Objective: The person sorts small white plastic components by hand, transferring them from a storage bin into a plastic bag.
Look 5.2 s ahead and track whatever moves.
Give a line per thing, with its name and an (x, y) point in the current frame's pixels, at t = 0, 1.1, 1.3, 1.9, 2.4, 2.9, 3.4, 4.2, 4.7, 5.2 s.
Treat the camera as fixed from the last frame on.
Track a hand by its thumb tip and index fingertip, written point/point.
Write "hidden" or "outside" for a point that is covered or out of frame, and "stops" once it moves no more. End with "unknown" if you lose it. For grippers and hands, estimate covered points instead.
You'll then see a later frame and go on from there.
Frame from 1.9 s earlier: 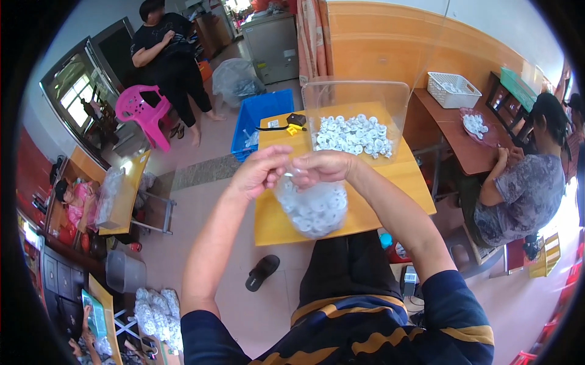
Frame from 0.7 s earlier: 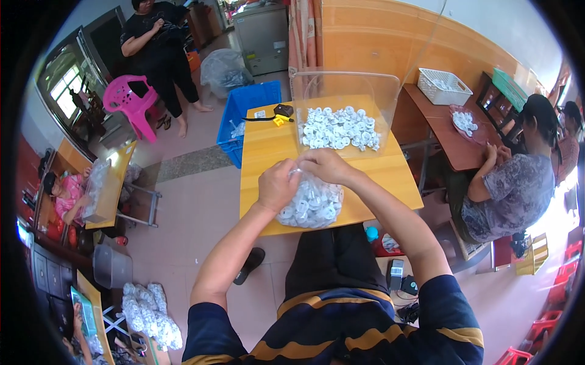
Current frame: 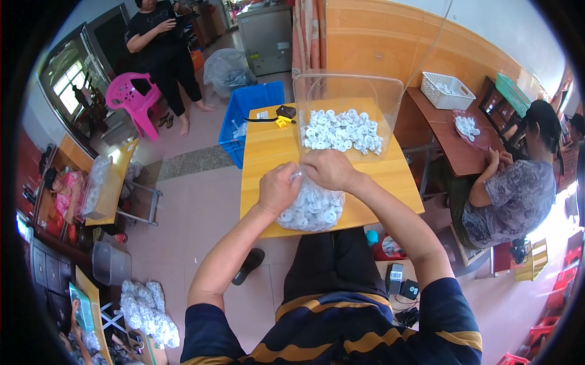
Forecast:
clear plastic bag of white components: (311, 203) (303, 189) (304, 194) (305, 191) (307, 195) (307, 198) (311, 195) (298, 203) (301, 205) (304, 205)
left hand: (300, 177)/(295, 173) (274, 177)/(273, 170) (278, 181)/(276, 175) (276, 185)/(273, 186) (292, 177)/(288, 178) (292, 173)/(286, 175) (306, 179)/(303, 180) (301, 163)/(302, 169) (294, 180)/(300, 178) (298, 178)/(302, 172)
right hand: (306, 168)/(307, 167) (326, 147)/(331, 151) (325, 152)/(329, 155) (329, 152)/(332, 156) (311, 155)/(314, 161) (309, 180)/(320, 176) (303, 159)/(302, 165) (303, 165)/(297, 173) (299, 174)/(296, 178) (300, 175)/(297, 177)

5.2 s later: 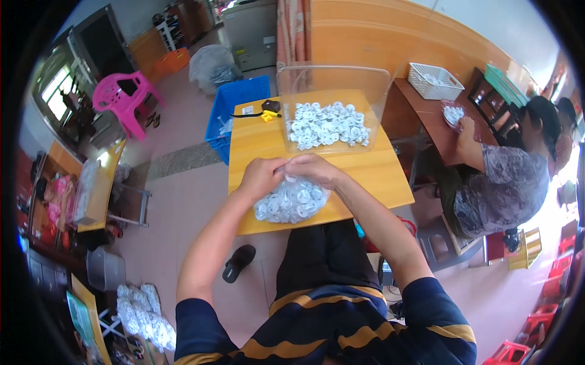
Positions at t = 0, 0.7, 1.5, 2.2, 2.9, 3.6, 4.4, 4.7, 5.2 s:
clear plastic bag of white components: (292, 199) (289, 200) (295, 198) (289, 195) (288, 202) (289, 202) (234, 304) (228, 314) (208, 302)
left hand: (284, 172)/(289, 166) (285, 176)/(282, 181) (286, 172)/(284, 169) (276, 163)/(275, 160) (290, 165)/(286, 166) (278, 171)/(276, 174) (202, 293)/(205, 294) (184, 303)/(187, 304) (152, 309)/(156, 306)
right hand: (286, 169)/(284, 171) (289, 190)/(292, 187) (290, 171)/(290, 171) (292, 170)/(291, 167) (284, 175)/(288, 172) (288, 177)/(287, 161) (307, 191)/(312, 175) (307, 187)/(312, 172) (304, 194)/(308, 177)

